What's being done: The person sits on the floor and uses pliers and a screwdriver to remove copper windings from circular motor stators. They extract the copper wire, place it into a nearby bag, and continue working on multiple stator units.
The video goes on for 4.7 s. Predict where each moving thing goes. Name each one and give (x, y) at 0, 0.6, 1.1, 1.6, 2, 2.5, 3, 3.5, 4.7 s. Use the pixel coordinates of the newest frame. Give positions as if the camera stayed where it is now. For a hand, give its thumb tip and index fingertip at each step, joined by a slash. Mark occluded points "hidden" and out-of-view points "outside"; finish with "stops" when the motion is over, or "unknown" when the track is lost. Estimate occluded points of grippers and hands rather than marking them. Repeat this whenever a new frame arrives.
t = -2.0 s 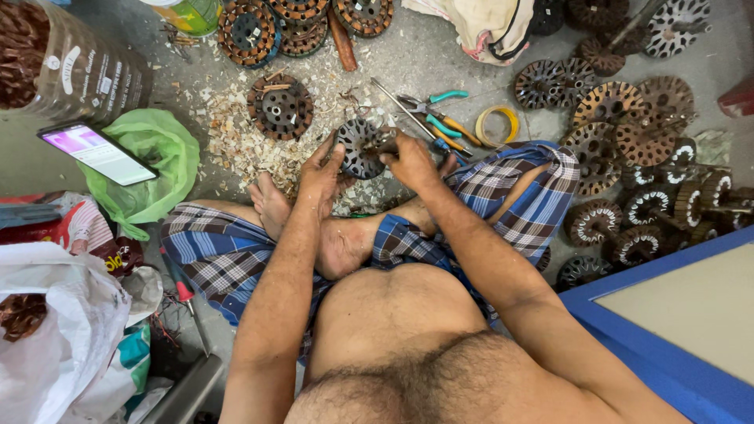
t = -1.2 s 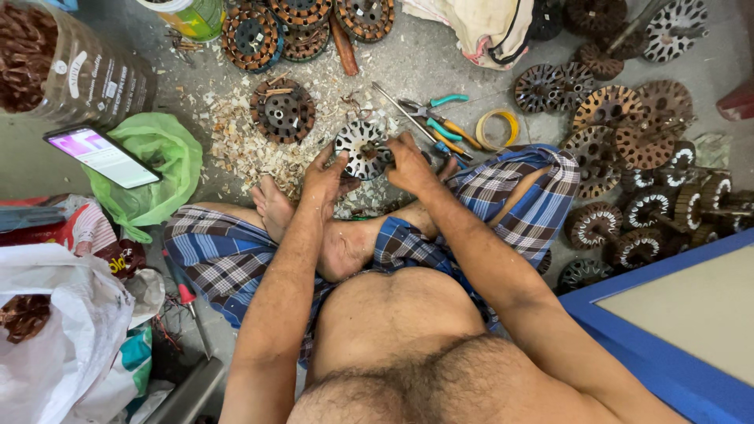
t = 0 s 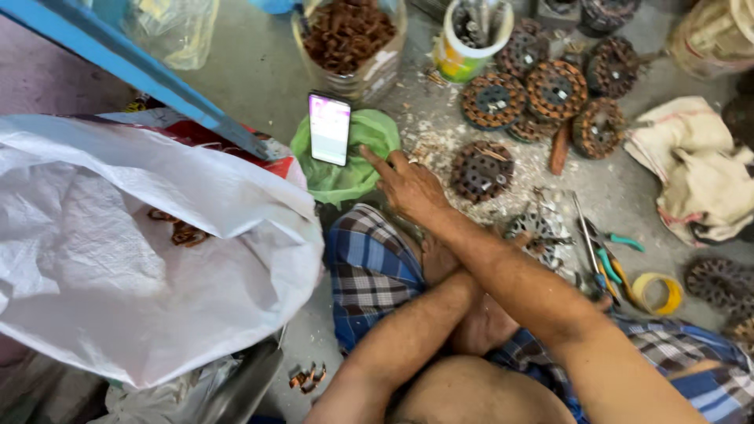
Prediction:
bare silver stator core: (536, 239) (518, 209) (514, 201) (516, 211) (523, 224) (517, 218) (525, 234) (524, 234) (527, 245)
left hand: (491, 233)/(477, 226) (487, 233)/(473, 222) (486, 228)/(475, 212) (476, 227)/(468, 209) (484, 222)/(471, 204) (505, 212)/(487, 202) (520, 235)/(500, 233) (505, 214)/(501, 219) (517, 226)/(513, 227)
right hand: (379, 187)/(361, 147) (341, 147)/(323, 107) (316, 144)/(301, 104) (330, 174)/(320, 151) (544, 221)/(547, 208) (539, 241)/(546, 227) (537, 234)/(537, 219) (540, 248)/(542, 230) (533, 258)/(537, 239)

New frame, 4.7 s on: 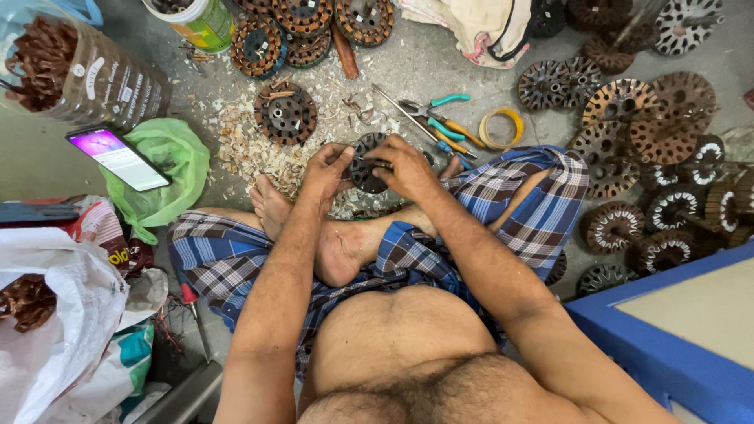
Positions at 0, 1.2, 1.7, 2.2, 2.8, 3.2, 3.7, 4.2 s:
bare silver stator core: (370, 163) (393, 132) (660, 48) (625, 39) (639, 74) stops
left hand: (351, 150)/(351, 152) (350, 145)/(343, 140) (344, 140)/(344, 143) (338, 143)/(340, 144) (335, 153)/(332, 154) (348, 139)/(341, 142) (242, 114)/(231, 104) (260, 109)/(241, 91)
right hand: (375, 172)/(367, 154) (403, 138)/(398, 118) (702, 32)/(723, 25) (647, 38)/(645, 28) (573, 67)/(583, 60) (492, 117)/(494, 105) (399, 151)/(396, 134) (275, 108)/(276, 89)

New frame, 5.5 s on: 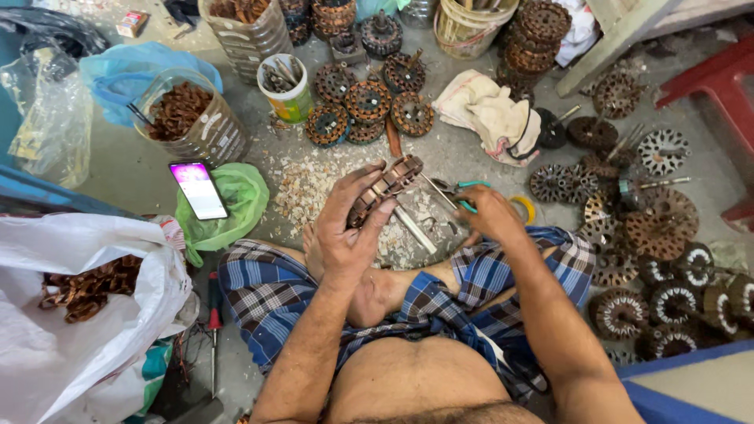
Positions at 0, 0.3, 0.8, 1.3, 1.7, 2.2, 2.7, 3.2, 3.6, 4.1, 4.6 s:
dark stator with copper windings: (384, 191) (379, 185) (363, 187) (362, 190) (364, 191) (357, 184) (360, 184) (362, 181) (360, 186) (356, 188) (357, 177)
yellow-handled pliers: hidden hidden (459, 188) (449, 186) (449, 186) (449, 186) (449, 186) (449, 186) (449, 186) (436, 170) (438, 173)
teal-handled cutters: (457, 193) (457, 193) (464, 188) (456, 186) (456, 186) (462, 185) (467, 185) (462, 184) (456, 173) (468, 155) (468, 155)
bunch of small wooden wedge strips: (398, 181) (396, 177) (372, 177) (379, 184) (386, 190) (436, 165) (420, 166) stops
left hand: (392, 204)/(375, 175) (371, 193)/(358, 171) (354, 185)/(343, 171) (367, 195)/(355, 175) (373, 197)/(362, 179) (358, 181)/(346, 166) (361, 184)/(348, 167) (369, 188)/(356, 167) (360, 186)/(347, 166) (333, 189)/(341, 166) (340, 191)/(344, 163)
right hand: (457, 213)/(457, 192) (460, 220)/(465, 201) (452, 197)/(456, 185) (380, 195)/(398, 184) (382, 194)/(397, 190) (435, 182)/(444, 174) (481, 209)/(490, 196) (472, 200)/(484, 187) (467, 191)/(477, 186) (473, 195)/(495, 184) (473, 220)/(482, 196)

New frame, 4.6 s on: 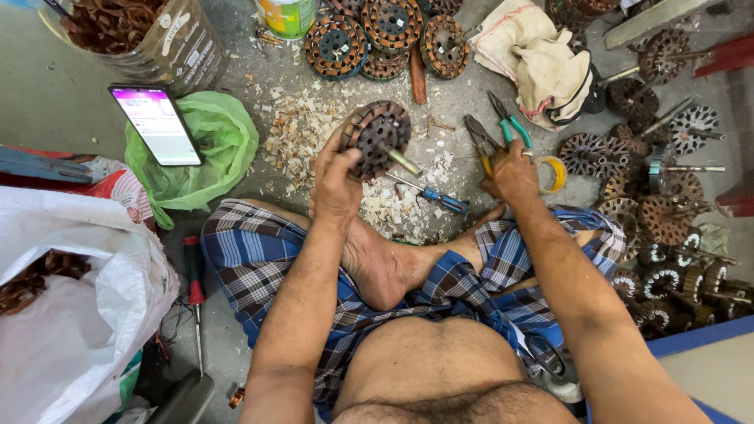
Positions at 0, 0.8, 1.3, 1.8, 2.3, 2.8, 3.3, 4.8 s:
dark stator with copper windings: (376, 139) (389, 150) (399, 154) (397, 157) (398, 154) (402, 159) stops
yellow-handled pliers: (485, 148) (476, 192) (493, 188) (467, 193) (459, 196) (467, 205) (461, 200) (461, 204)
left hand: (354, 155)/(358, 117) (396, 163)/(385, 135) (400, 166)/(404, 137) (405, 166)/(402, 140) (404, 160)/(392, 144) (403, 165)/(401, 148) (405, 164)/(403, 138) (409, 167)/(403, 141)
right hand: (485, 187)/(498, 161) (457, 211)/(444, 188) (458, 217)/(439, 196) (447, 212)/(456, 221) (446, 208)/(447, 207) (449, 223)/(437, 206) (448, 215)/(456, 237) (451, 215)/(449, 235)

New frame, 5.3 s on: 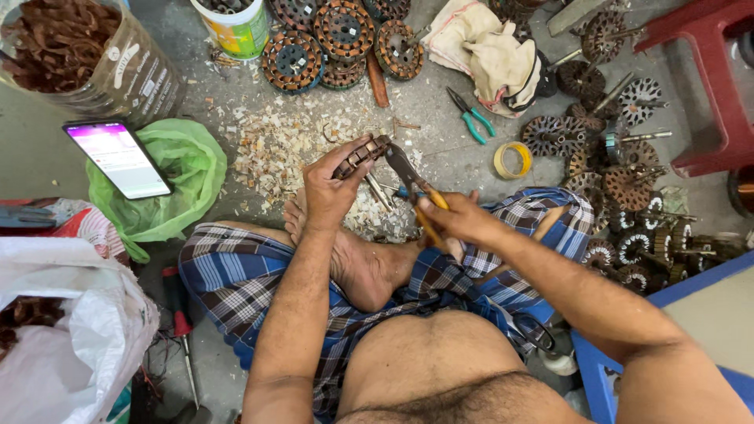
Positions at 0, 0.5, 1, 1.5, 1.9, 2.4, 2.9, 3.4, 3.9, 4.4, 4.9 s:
right hand: (422, 204)/(423, 218) (422, 213)/(408, 207) (425, 209)/(429, 227) (423, 213)/(416, 223) (423, 217)/(408, 205) (423, 210)/(424, 226) (423, 212)/(415, 221) (425, 215)/(422, 211) (423, 212)/(411, 214) (421, 210)/(429, 232) (422, 211)/(416, 223)

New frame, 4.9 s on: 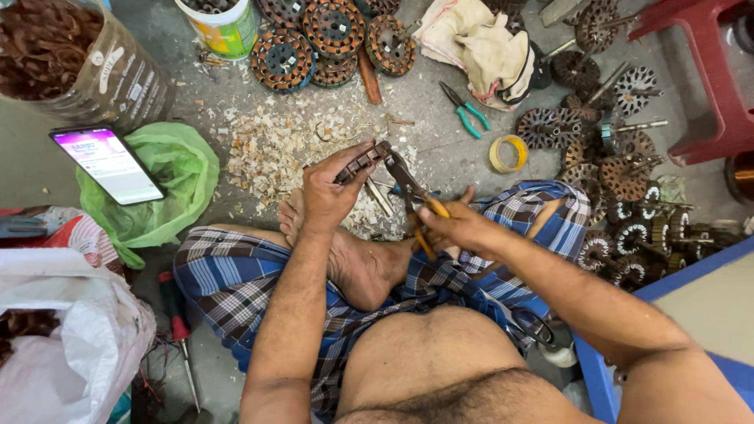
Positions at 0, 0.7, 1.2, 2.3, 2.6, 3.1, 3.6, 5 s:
right hand: (420, 211)/(414, 224) (424, 218)/(409, 216) (423, 214)/(429, 234) (423, 220)/(414, 209) (423, 212)/(425, 226) (421, 208)/(431, 215) (426, 216)/(410, 210) (427, 221)/(408, 216)

